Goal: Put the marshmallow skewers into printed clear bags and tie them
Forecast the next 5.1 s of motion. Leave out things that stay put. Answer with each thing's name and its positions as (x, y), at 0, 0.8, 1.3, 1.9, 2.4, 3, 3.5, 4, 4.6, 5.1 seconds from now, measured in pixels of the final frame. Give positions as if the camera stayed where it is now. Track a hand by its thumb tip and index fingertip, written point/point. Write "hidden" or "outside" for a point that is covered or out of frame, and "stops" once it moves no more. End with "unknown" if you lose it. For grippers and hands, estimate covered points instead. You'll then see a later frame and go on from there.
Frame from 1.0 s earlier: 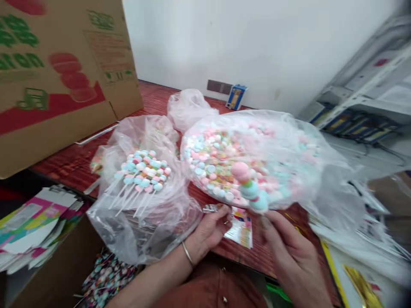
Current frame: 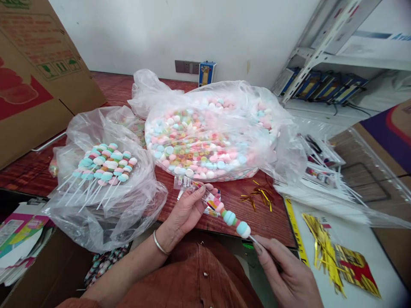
pastel marshmallow skewer: (229, 218) (215, 212) (215, 206) (214, 199) (214, 203) (213, 200) (214, 191) (215, 195) stops
printed clear candy bag: (198, 191) (200, 190) (204, 190) (209, 191) (209, 193) (208, 193) (212, 188) (212, 189) (211, 194) (211, 191)
left hand: (206, 188)/(205, 187) (206, 182)/(204, 185) (207, 181)/(211, 185) (213, 183)/(217, 184) (214, 181)/(219, 183) (209, 175)/(211, 180) (224, 189)/(227, 187) (215, 178)/(215, 179) (204, 169)/(208, 177) (216, 178)/(216, 183)
right hand: (256, 250)/(249, 240) (233, 242)/(229, 239) (229, 231)/(225, 248) (227, 219)/(222, 224) (227, 224)/(222, 236) (229, 225)/(221, 222) (231, 219)/(224, 225) (233, 221)/(225, 232) (233, 227)/(224, 237) (233, 228)/(225, 237)

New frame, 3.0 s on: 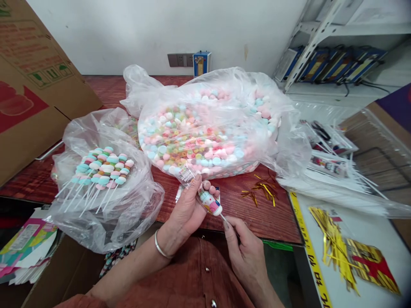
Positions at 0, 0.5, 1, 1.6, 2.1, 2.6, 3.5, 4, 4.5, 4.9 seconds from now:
pastel marshmallow skewer: (207, 199) (208, 190) (210, 194) (208, 198) (208, 197) (210, 199) (212, 196) (211, 195) (214, 183) (219, 184)
printed clear candy bag: (202, 192) (206, 186) (206, 188) (205, 193) (204, 190) (204, 190) (206, 188) (208, 187) (214, 183) (219, 184)
left hand: (201, 173)/(205, 178) (217, 188)/(222, 185) (208, 176)/(209, 177) (197, 167)/(201, 175) (209, 176)/(210, 181) (214, 178)/(212, 183) (211, 180)/(214, 184) (214, 179)/(215, 186) (227, 193)/(235, 197) (235, 202)/(240, 196)
right hand: (226, 225)/(218, 221) (227, 218)/(221, 224) (229, 220)/(223, 231) (229, 227)/(222, 236) (229, 228)/(222, 237) (233, 229)/(225, 238) (231, 222)/(225, 234) (224, 226)/(221, 234) (230, 212)/(222, 217) (235, 205)/(231, 216)

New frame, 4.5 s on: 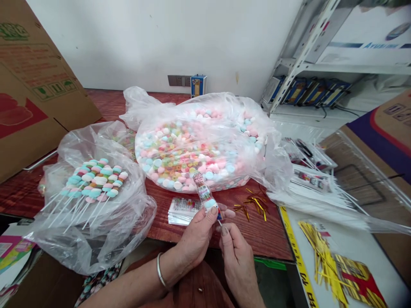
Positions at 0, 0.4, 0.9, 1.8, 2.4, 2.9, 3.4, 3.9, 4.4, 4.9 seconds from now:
pastel marshmallow skewer: (207, 197) (211, 197) (213, 196) (205, 201) (208, 197) (211, 196) (236, 205) (236, 200) (233, 193) (227, 188)
printed clear candy bag: (207, 197) (211, 197) (213, 196) (205, 201) (208, 197) (211, 196) (236, 205) (237, 200) (233, 192) (227, 188)
gold twist tie: hidden hidden hidden (259, 204) (258, 202) (249, 205) (222, 203) stops
left hand: (219, 206)/(227, 211) (226, 216)/(232, 210) (220, 214)/(225, 213) (205, 213)/(204, 216) (207, 210)/(206, 213) (208, 209)/(206, 213) (213, 207)/(219, 212) (215, 205)/(220, 207) (215, 202)/(218, 201) (223, 204)/(222, 204)
right hand: (221, 226)/(214, 232) (226, 218)/(223, 231) (219, 221)/(214, 226) (266, 213)/(262, 211) (260, 211)/(256, 215) (255, 211)/(251, 215) (229, 211)/(230, 212) (225, 210)/(223, 206) (223, 208)/(220, 210) (223, 207)/(223, 207)

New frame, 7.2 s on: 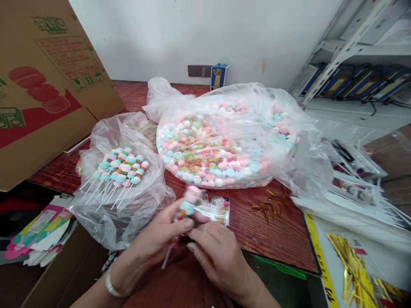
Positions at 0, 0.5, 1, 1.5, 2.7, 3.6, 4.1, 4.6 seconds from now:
printed clear candy bag: (212, 205) (206, 203) (222, 200) (215, 203) (200, 198) (199, 201) (188, 191) (187, 193)
pastel marshmallow skewer: (140, 172) (140, 172) (140, 172) (140, 172) (140, 172) (140, 172) (141, 173) (177, 175)
left hand: (192, 223)/(198, 207) (130, 247)/(133, 241) (223, 196)/(223, 196) (219, 200)/(216, 204) (201, 190)/(200, 195) (209, 198)/(211, 202) (198, 187)/(200, 194) (195, 186)/(202, 188)
right hand: (198, 241)/(187, 235) (226, 203)/(222, 205) (236, 213)/(244, 195) (231, 210)/(229, 219) (228, 215)/(222, 204) (219, 210)/(216, 203) (123, 186)/(129, 181) (182, 198)/(181, 203)

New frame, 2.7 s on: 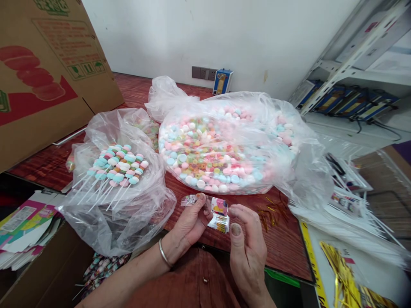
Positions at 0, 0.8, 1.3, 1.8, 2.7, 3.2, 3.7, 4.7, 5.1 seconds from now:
printed clear candy bag: (205, 204) (205, 207) (191, 195) (190, 197) (220, 212) (217, 204) (220, 205) (223, 201) (226, 206)
pastel marshmallow skewer: (139, 172) (139, 172) (140, 172) (181, 178) (245, 234) (227, 225) (229, 222) (224, 213) (225, 217)
left hand: (206, 195)/(203, 200) (215, 204)/(214, 207) (202, 191)/(203, 198) (198, 190)/(204, 192) (225, 206)/(222, 207) (219, 192)/(219, 196) (222, 192)/(223, 198) (229, 195)/(230, 199) (224, 192)/(230, 201)
right hand: (235, 223)/(228, 211) (225, 217)/(220, 208) (120, 186)/(126, 181) (188, 204)/(186, 208) (281, 282)/(272, 264) (245, 262)/(242, 271) (245, 254)/(239, 269) (239, 239)/(235, 252) (240, 241)/(234, 255)

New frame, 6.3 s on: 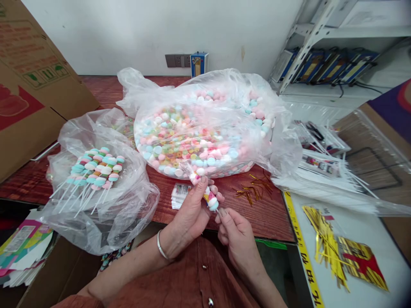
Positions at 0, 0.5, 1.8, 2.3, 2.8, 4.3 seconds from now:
printed clear candy bag: (203, 187) (203, 187) (201, 181) (202, 181) (206, 181) (209, 177)
pastel marshmallow skewer: (207, 193) (205, 191) (206, 189) (207, 188) (210, 188) (209, 178)
left hand: (207, 176)/(212, 183) (208, 179)/(216, 185) (213, 180)/(210, 175) (204, 164)/(210, 176) (210, 167)/(214, 178) (226, 188)/(228, 189)
right hand: (220, 210)/(216, 224) (218, 210)/(218, 226) (223, 210)/(223, 221) (223, 220)/(219, 229) (224, 208)/(218, 218) (222, 207)/(217, 216)

